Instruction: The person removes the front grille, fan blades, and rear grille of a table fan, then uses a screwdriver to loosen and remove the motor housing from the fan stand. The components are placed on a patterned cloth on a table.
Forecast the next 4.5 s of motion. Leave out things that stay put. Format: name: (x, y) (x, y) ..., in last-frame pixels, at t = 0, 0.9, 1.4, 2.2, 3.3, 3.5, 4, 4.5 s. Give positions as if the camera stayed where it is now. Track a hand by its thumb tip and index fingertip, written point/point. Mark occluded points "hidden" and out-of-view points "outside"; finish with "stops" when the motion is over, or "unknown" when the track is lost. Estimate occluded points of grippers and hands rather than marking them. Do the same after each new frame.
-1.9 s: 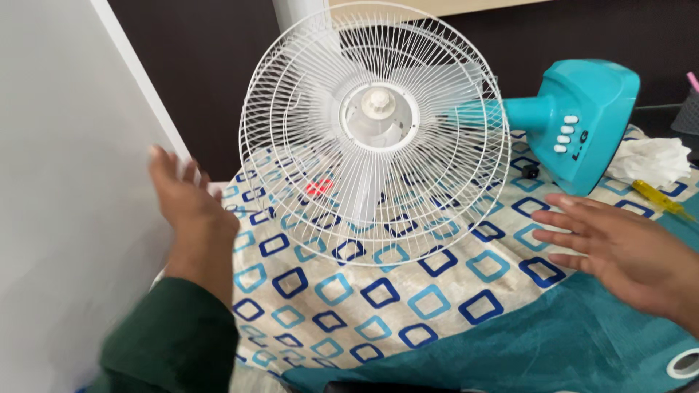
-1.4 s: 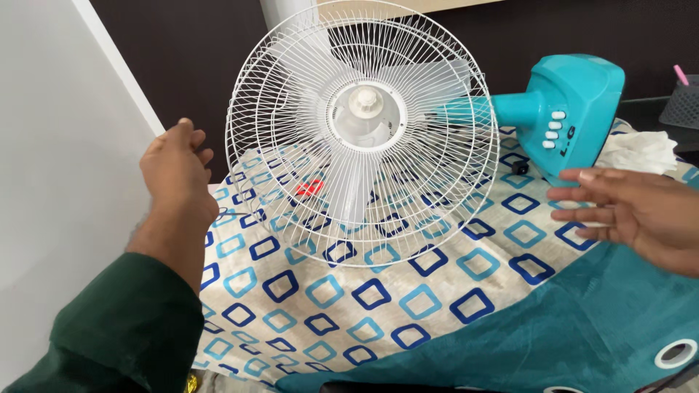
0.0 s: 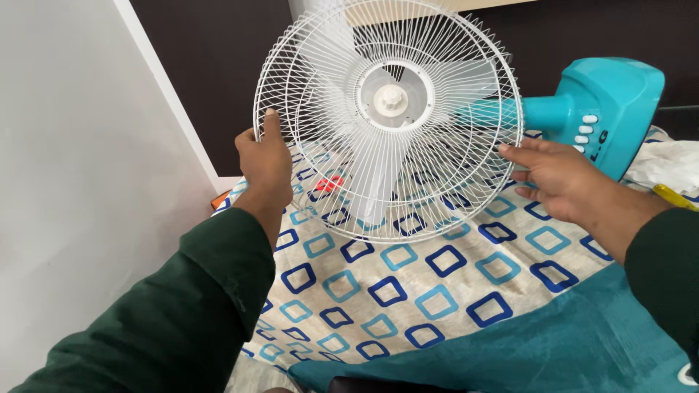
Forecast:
white wire front grille: (391, 107) (291, 34) (243, 100) (184, 184) (253, 184) (253, 185) (246, 184) (246, 184)
left hand: (270, 112)/(261, 130) (73, 59)/(128, 107) unknown
right hand: (503, 150)/(503, 149) (453, 96)/(451, 72) (466, 137)/(473, 131) (476, 184)/(473, 168) (516, 189)/(511, 170) (521, 181)/(514, 172) (537, 169)/(543, 167) (439, 125)/(457, 97)

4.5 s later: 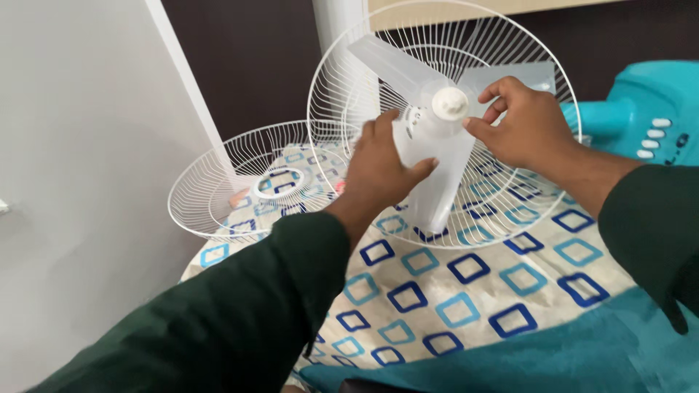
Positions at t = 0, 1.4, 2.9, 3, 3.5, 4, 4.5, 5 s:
left hand: (428, 162)/(392, 116) (433, 127)/(433, 121) (430, 153)/(436, 126) (431, 151)/(434, 126) (436, 152)/(434, 131) (429, 154)/(431, 125) (434, 152)/(433, 129) (421, 135)/(399, 106)
right hand: (468, 128)/(487, 102) (444, 115)/(467, 100) (452, 113)/(471, 100) (451, 111)/(470, 99) (443, 104)/(477, 119) (447, 111)/(472, 107) (447, 118)/(450, 91) (449, 115)/(444, 84)

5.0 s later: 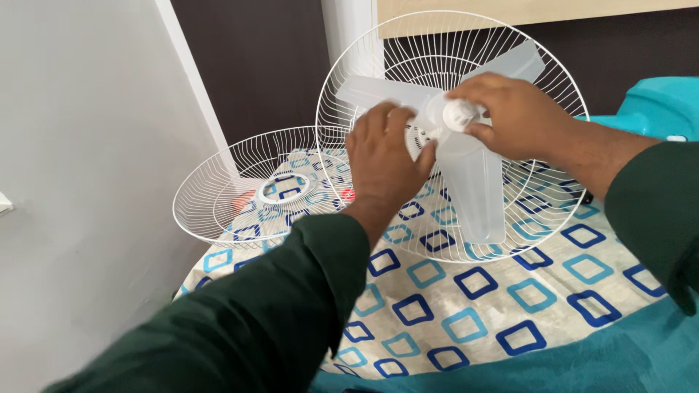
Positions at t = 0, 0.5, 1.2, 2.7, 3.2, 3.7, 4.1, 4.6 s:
white round blade cap: (460, 115) (465, 119) (464, 118) (477, 247) (472, 256) (466, 236) (390, 206) (287, 224)
left hand: (430, 148)/(408, 120) (422, 156)/(428, 116) (420, 161)/(425, 119) (418, 174)/(422, 121) (431, 205)/(428, 154) (449, 232)/(450, 205) (395, 213)/(384, 197) (309, 219)/(291, 220)
right hand: (459, 129)/(454, 99) (473, 127)/(455, 103) (477, 124)/(495, 110) (478, 153)/(494, 133) (465, 278)/(456, 247) (460, 252)/(468, 235) (429, 240)/(432, 221) (457, 265)/(467, 261)

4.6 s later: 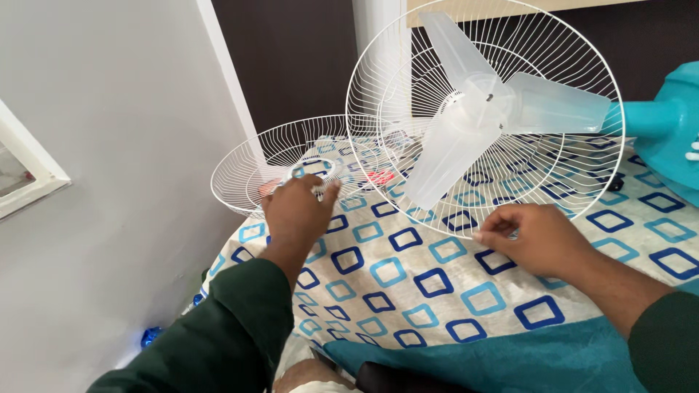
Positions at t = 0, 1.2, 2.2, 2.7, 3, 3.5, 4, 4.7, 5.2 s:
translucent three-blade fan rotor: (485, 103) (485, 103) (522, 58) (313, 18) (279, 123) (335, 163) (354, 165) stops
teal table fan body with rear grille: (614, 119) (614, 119) (614, 119) (614, 119) (614, 119) (614, 119) (614, 119) (616, 117) (670, 107)
left hand: (338, 188)/(320, 189) (437, 124)/(413, 109) (521, 58)/(507, 67) (285, 23)/(289, 22) (260, 118)/(245, 129) (327, 151)/(317, 163) (324, 127)/(309, 145) (357, 110)/(364, 121) (391, 104)/(400, 116)
right hand: (482, 239)/(492, 236) (526, 200)/(538, 183) (508, 234)/(506, 217) (511, 232)/(509, 214) (509, 229)/(506, 212) (516, 231)/(513, 218) (577, 215)/(586, 200) outside outside

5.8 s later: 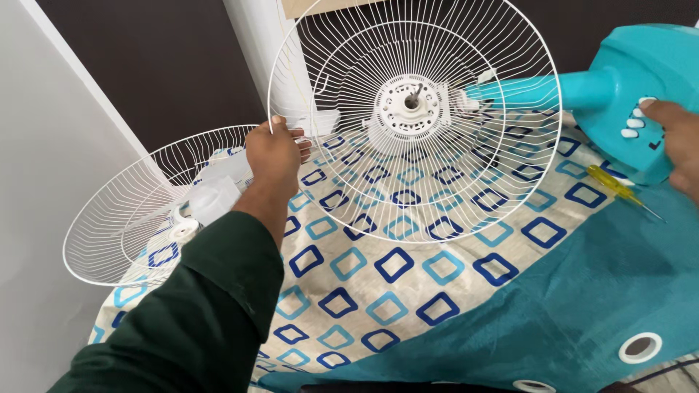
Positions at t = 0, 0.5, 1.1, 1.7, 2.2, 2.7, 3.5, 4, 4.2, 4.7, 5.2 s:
teal table fan body with rear grille: (543, 92) (537, 98) (499, 97) stops
yellow screwdriver: (620, 190) (620, 190) (613, 196) (490, 209) (567, 191) hidden hidden hidden hidden hidden hidden
left hand: (279, 117)/(292, 124) (280, 125)/(281, 125) (307, 160)/(272, 144) (367, 191)/(360, 170) (346, 194)/(332, 173) (297, 135)/(251, 115) (283, 130)/(289, 130) stops
right hand: (641, 98)/(658, 96) (633, 122)/(649, 114) (611, 195)/(629, 196) (542, 187)/(550, 177) (593, 195)/(613, 196) (472, 129)/(489, 110) (395, 113)/(422, 93) (399, 119)/(417, 95) stops

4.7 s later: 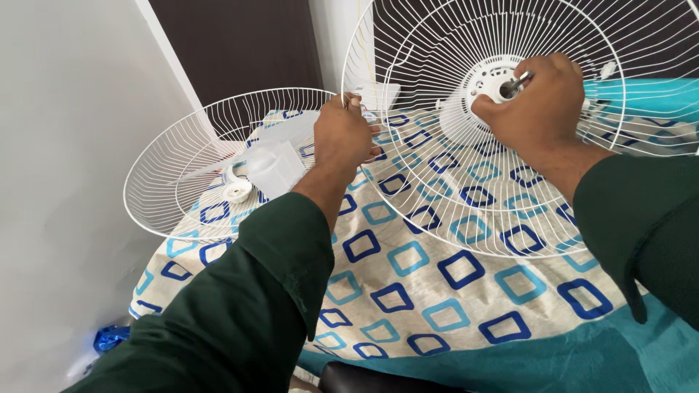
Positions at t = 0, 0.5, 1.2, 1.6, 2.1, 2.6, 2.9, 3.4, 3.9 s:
right hand: (483, 102)/(521, 80) (487, 104)/(520, 76) (516, 113)/(489, 77) (485, 95)/(528, 82) (504, 113)/(498, 75) (488, 100)/(531, 85) (489, 104)/(528, 79) (509, 114)/(507, 61) (518, 100)/(499, 73)

